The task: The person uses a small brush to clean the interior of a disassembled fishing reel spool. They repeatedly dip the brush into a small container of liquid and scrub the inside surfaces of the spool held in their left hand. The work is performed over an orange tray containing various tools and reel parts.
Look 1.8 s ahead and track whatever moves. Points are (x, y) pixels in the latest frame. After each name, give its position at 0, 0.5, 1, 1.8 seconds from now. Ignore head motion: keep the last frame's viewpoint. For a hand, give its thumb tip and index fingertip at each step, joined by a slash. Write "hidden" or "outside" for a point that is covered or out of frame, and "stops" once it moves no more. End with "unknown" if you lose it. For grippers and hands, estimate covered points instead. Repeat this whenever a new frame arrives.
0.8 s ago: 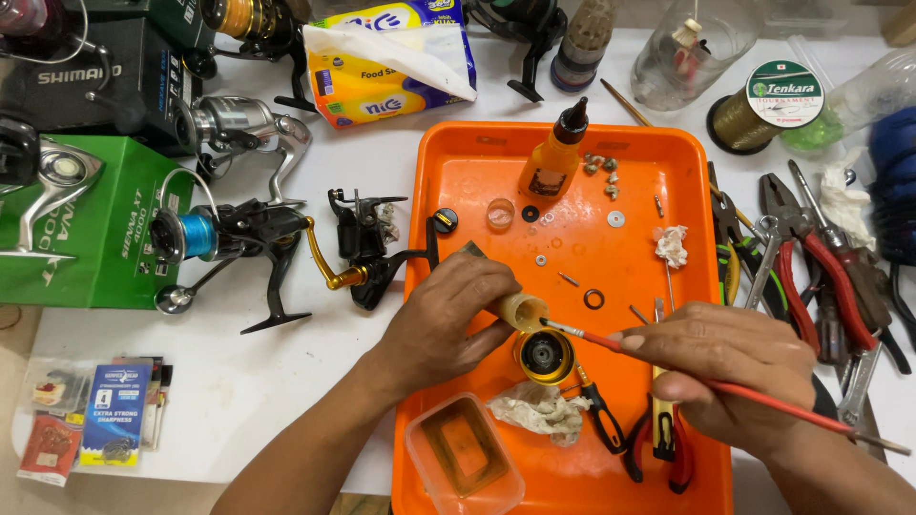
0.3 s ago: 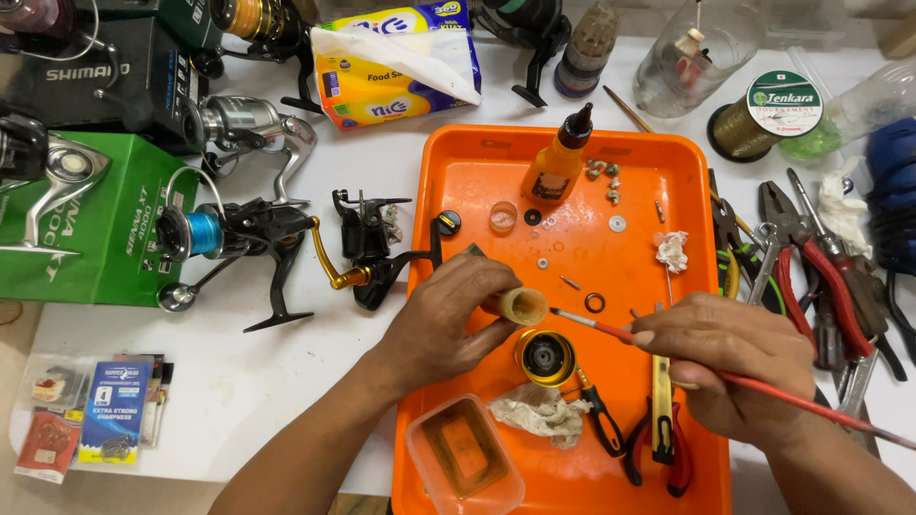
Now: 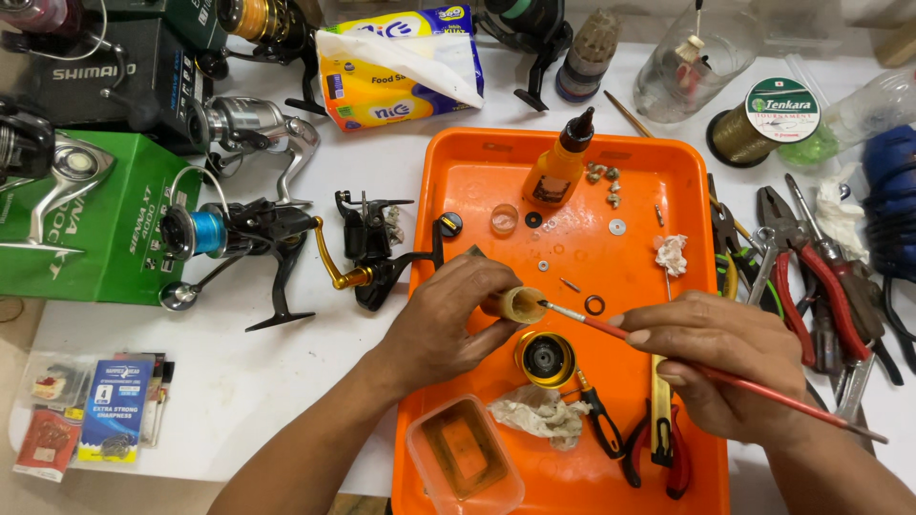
thin red-handled paintbrush: (704, 370) (679, 373) (691, 385) (701, 346)
left hand: (528, 321)/(519, 291) (528, 318)/(514, 292) (515, 310)/(514, 285) (513, 311)/(515, 288)
right hand: (665, 369)/(638, 343) (654, 369)/(620, 360) (675, 378)/(631, 373) (666, 338)/(640, 330)

